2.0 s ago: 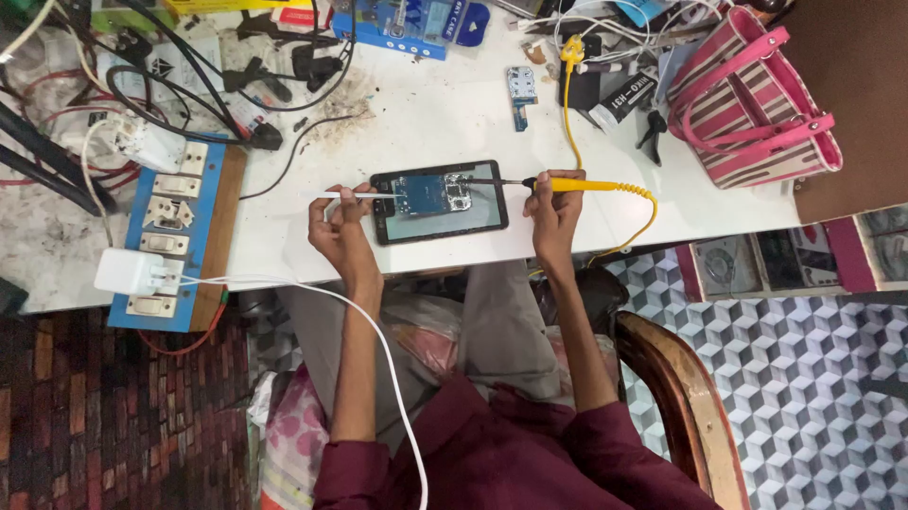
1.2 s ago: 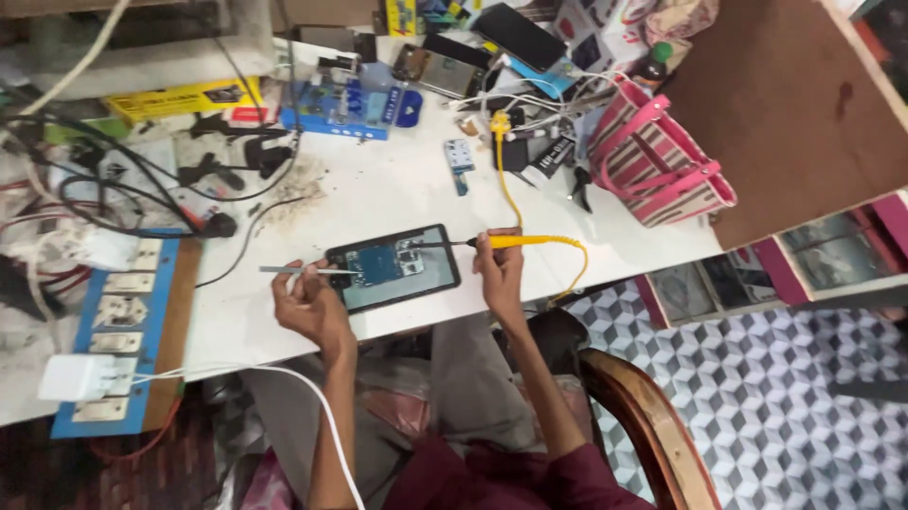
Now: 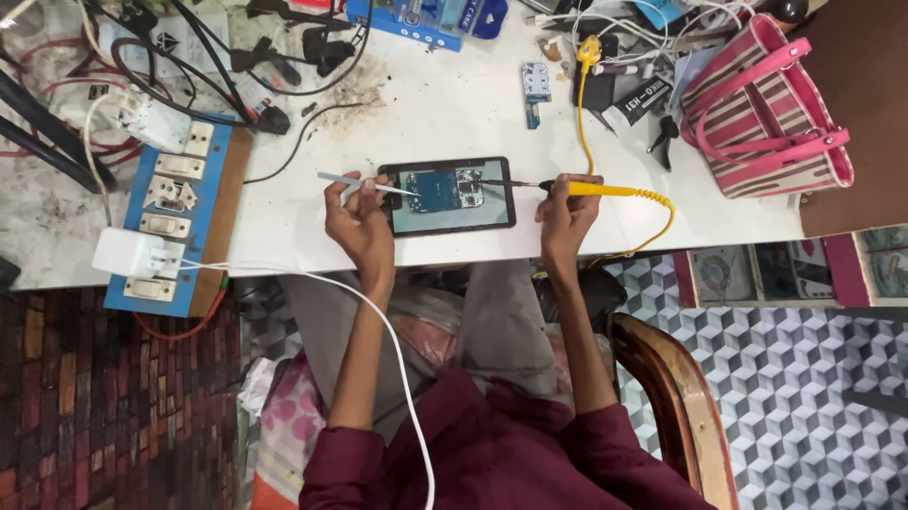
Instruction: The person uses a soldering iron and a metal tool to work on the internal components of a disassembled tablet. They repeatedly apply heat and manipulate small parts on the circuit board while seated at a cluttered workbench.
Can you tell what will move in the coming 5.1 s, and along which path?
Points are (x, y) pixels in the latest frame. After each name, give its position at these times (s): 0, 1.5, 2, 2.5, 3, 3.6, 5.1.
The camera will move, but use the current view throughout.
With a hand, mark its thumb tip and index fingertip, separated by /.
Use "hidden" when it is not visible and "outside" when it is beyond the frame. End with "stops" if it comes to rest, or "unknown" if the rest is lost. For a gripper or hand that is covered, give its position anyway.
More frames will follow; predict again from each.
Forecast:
right hand: (564, 178)/(565, 181) (560, 177)/(563, 179) (566, 175)/(563, 179) (563, 177)/(562, 182) (564, 180)/(567, 186) (562, 179)/(564, 185) (544, 177)/(550, 185)

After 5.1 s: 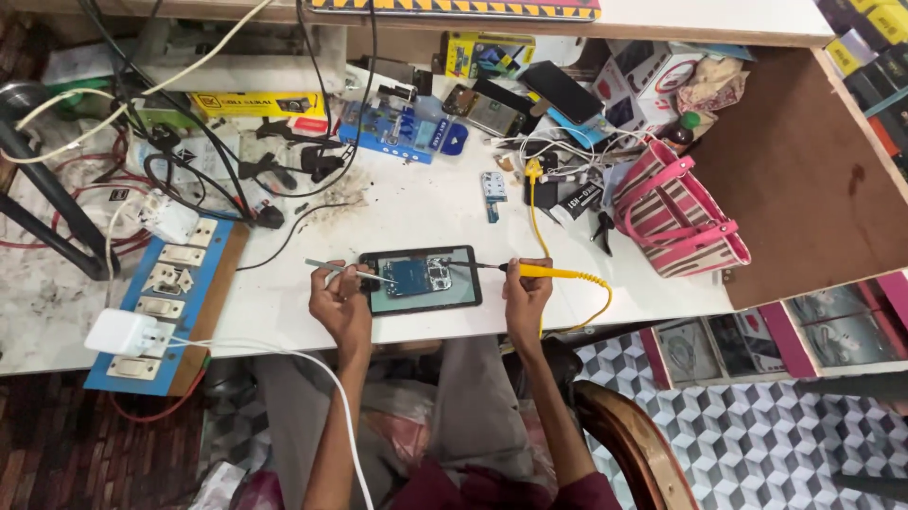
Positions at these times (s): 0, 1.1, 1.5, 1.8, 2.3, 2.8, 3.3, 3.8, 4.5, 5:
metal tweezers: (349, 271) (344, 272) (349, 272) (351, 271) (358, 273) (361, 277) (366, 280) (374, 288) (353, 275) (362, 271)
left hand: (351, 268)/(343, 264) (350, 270)/(344, 266) (351, 269)/(344, 266) (354, 267)/(347, 262) (357, 269)/(349, 264) (360, 268)/(355, 263) (367, 278)/(362, 275) (380, 273)/(386, 271) (353, 266)/(354, 270) (358, 263)/(361, 275)
right hand: (513, 260)/(518, 266) (530, 250)/(533, 255) (517, 261)/(526, 262) (517, 259)/(527, 261) (510, 265)/(520, 266) (509, 267)/(520, 267) (512, 263)/(522, 261) (509, 261)/(521, 260) (507, 261)/(520, 261) (499, 266)/(514, 265)

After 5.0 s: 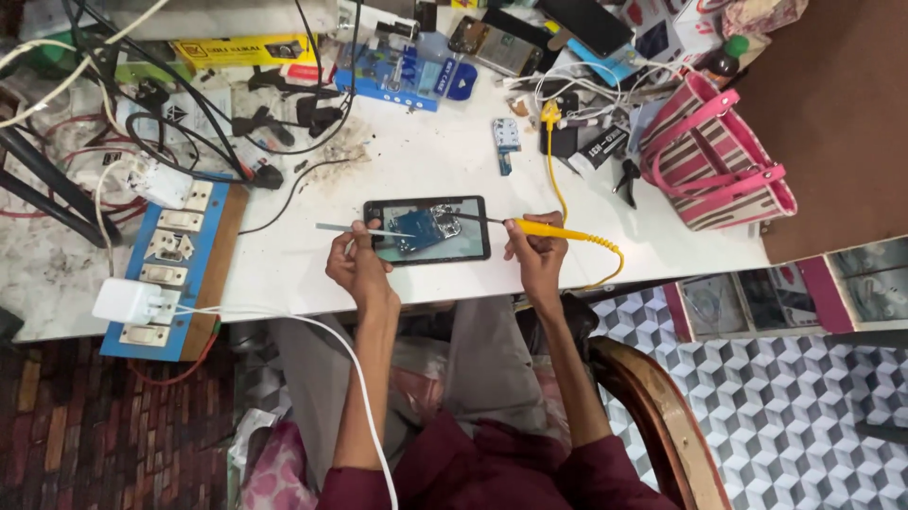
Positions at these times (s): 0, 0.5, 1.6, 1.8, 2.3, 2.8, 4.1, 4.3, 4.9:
metal tweezers: (363, 231) (378, 221) (393, 234) (393, 230) (386, 232) (384, 222) stops
left hand: (358, 222)/(363, 235) (373, 214)/(374, 224) (393, 229)/(392, 241) (392, 222)/(394, 240) (381, 224)/(387, 235) (382, 217)/(384, 217) (373, 216)/(375, 212) (380, 217)/(373, 209) (379, 218)/(376, 216)

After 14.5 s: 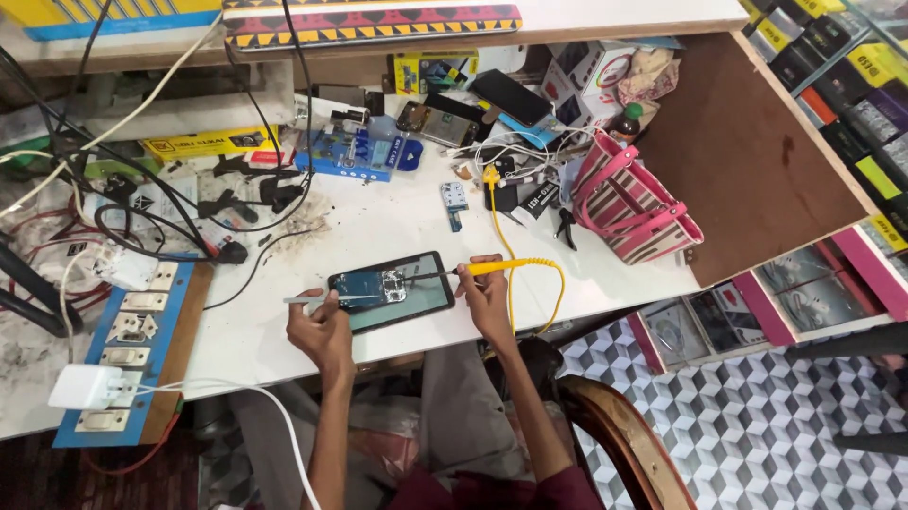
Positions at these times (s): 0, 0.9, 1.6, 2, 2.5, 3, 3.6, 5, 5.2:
left hand: (336, 292)/(325, 293) (320, 301)/(309, 300) (320, 300)/(311, 297) (323, 301)/(314, 300) stops
right hand: (461, 266)/(470, 262) (463, 264)/(473, 259) (462, 266)/(472, 262) (472, 265)/(482, 263) (480, 260)/(480, 264) (475, 262)/(479, 265) (467, 261)/(473, 264) (469, 269)/(476, 268) (470, 270)/(478, 269)

